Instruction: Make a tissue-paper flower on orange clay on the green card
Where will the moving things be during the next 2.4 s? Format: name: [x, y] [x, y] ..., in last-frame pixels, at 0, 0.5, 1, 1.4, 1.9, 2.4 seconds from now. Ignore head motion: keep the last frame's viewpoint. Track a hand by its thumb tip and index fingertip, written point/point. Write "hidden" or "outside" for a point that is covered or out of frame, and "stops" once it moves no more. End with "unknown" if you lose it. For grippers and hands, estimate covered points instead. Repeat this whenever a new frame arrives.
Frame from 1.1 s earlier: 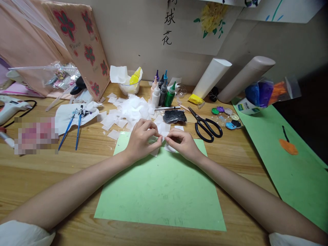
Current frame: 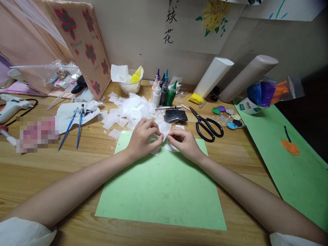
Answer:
thin white tissue square: [165, 137] [165, 135] [145, 120] hidden hidden hidden
small white tissue square: [155, 152] [155, 152] [155, 152] [154, 150] [162, 134] [162, 136]
left hand: [163, 135]/[160, 138] [164, 137]/[162, 135] [145, 121]/[144, 114] [146, 123]/[145, 115] [158, 127]/[157, 136] [161, 132]/[161, 136]
right hand: [167, 136]/[165, 140] [167, 135]/[167, 140] [169, 133]/[170, 121] [158, 151]/[159, 148] [169, 135]/[168, 134] [167, 137]/[168, 136]

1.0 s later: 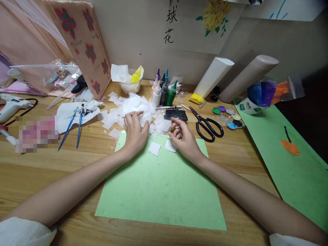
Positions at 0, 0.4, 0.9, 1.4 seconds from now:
small white tissue square: [154, 148] [154, 150] [162, 134] [163, 136]
left hand: [145, 121]/[144, 114] [146, 123]/[145, 115] [158, 127]/[157, 136] [161, 132]/[161, 136]
right hand: [170, 133]/[170, 121] [158, 151]/[159, 148] [169, 135]/[168, 134] [167, 137]/[169, 136]

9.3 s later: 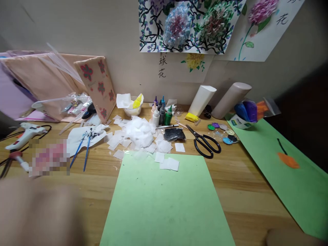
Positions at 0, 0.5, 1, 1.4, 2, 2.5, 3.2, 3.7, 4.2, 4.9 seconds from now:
small white tissue square: [173, 164] [173, 164] [173, 163] [173, 162] [169, 162] [167, 161] [168, 160] [165, 155] stops

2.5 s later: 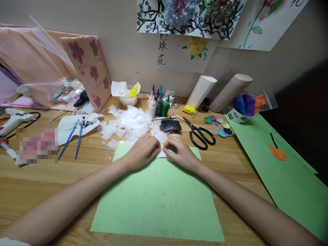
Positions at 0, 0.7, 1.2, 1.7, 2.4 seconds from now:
small white tissue square: [162, 153] [163, 152] [160, 147] stops
right hand: [165, 148]/[166, 151] [164, 148]/[164, 152] [162, 149]/[161, 149] [164, 146]/[161, 152] [163, 150]/[157, 150]

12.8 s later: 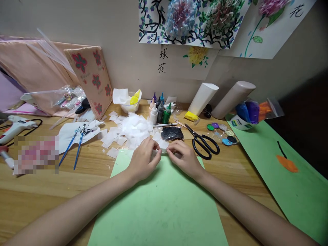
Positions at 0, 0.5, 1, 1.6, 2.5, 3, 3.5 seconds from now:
small white tissue square: hidden hidden hidden hidden [154, 162] [165, 148] [166, 154]
left hand: [160, 151]/[159, 151] [165, 153]/[163, 152] [164, 151]/[161, 147] [164, 152]/[163, 152] [143, 140]/[142, 133] [164, 152]/[163, 153] [162, 151]/[161, 153]
right hand: [168, 151]/[167, 154] [166, 154]/[166, 154] [166, 152]/[163, 154] [167, 151]/[167, 153] [160, 165]/[157, 162] [169, 151]/[168, 154] [166, 156]/[167, 160]

